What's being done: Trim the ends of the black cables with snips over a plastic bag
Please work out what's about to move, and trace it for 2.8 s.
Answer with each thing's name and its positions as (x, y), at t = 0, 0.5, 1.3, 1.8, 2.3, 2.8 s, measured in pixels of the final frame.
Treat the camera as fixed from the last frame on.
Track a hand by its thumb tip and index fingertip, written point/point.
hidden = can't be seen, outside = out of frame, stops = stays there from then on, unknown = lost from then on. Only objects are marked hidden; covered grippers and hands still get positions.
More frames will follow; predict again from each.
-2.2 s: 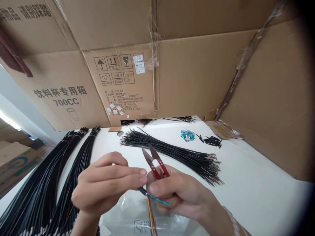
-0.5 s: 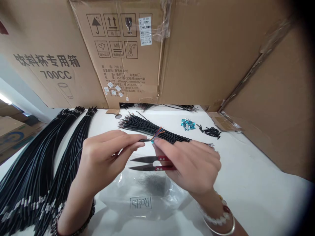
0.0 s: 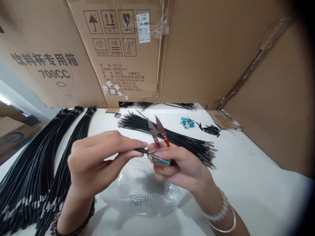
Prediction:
red-handled thread snips: (160, 136) (192, 108) (201, 107) (152, 158) (154, 163) (169, 117)
black cable with stripped ends: (141, 150) (135, 133) (138, 131) (141, 135) (135, 136) (129, 141)
small blue foil strip: (161, 161) (180, 121) (176, 120) hidden hidden hidden
left hand: (139, 148)/(146, 146) (134, 137)/(139, 135) (134, 134)/(139, 135) (136, 138)/(140, 140) (134, 136)/(138, 155) (125, 135)/(130, 163)
right hand: (150, 156)/(158, 156) (180, 108)/(180, 111) (188, 104)/(177, 97) (156, 128)/(155, 134) (154, 131)/(151, 137) (143, 126)/(148, 141)

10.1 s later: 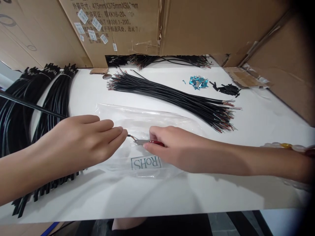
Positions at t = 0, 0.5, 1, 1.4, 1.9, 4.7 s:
red-handled thread snips: (152, 142) (147, 141) (145, 140) (145, 142) (149, 141) (148, 145)
black cable with stripped ends: (39, 108) (44, 106) (47, 107) (50, 109) (49, 104) (91, 71)
left hand: (104, 136)/(119, 134) (105, 134)/(117, 139) (105, 138)/(120, 144) (109, 137)/(117, 145) (108, 133)/(118, 143) (126, 132)/(126, 140)
right hand: (144, 142)/(157, 149) (139, 140)/(154, 147) (139, 138)/(152, 146) (139, 142)/(151, 147) (141, 141)/(156, 148) (137, 145)/(166, 143)

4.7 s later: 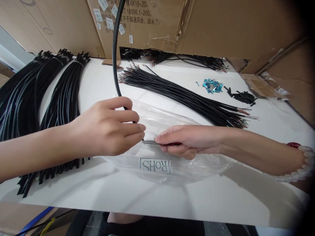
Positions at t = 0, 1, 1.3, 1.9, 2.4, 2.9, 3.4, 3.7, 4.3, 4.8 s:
red-handled thread snips: (161, 143) (158, 144) (158, 144) (156, 145) (157, 138) (167, 146) (203, 93) (188, 142) (198, 97) (182, 105)
black cable with stripped ends: (115, 56) (114, 60) (114, 60) (115, 61) (117, 20) hidden hidden hidden hidden hidden
left hand: (142, 127)/(138, 135) (142, 135)/(137, 144) (141, 135)/(134, 143) (140, 134)/(136, 144) (142, 131)/(135, 135) (135, 120)/(125, 126) (142, 104)/(134, 111) (141, 106)/(136, 114) (151, 84)/(154, 99) (150, 77)/(162, 91)
right hand: (150, 142)/(181, 144) (148, 144)/(175, 145) (148, 145)/(173, 146) (147, 148)/(173, 152) (150, 139)/(165, 144) (171, 147)/(170, 140) (189, 96)/(201, 109) (186, 143)/(199, 142) (183, 95)/(163, 111) (159, 111)/(164, 118)

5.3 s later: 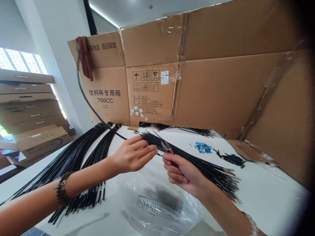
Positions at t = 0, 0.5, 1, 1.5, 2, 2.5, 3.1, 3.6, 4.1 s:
red-handled thread snips: (168, 150) (244, 129) (280, 128) (275, 142) (223, 146) (195, 148) (186, 154) (172, 142) (148, 133)
black cable with stripped ends: (102, 121) (151, 128) (192, 122) (196, 137) hidden hidden hidden hidden hidden
left hand: (152, 153)/(157, 151) (134, 126)/(141, 123) (143, 118)/(148, 117) (159, 128)/(158, 125) (140, 130)/(140, 126) (102, 142)/(99, 140) (108, 144)/(103, 141) stops
right hand: (162, 154)/(171, 163) (230, 127)/(240, 137) (256, 128)/(267, 141) (263, 141)/(270, 155) unknown

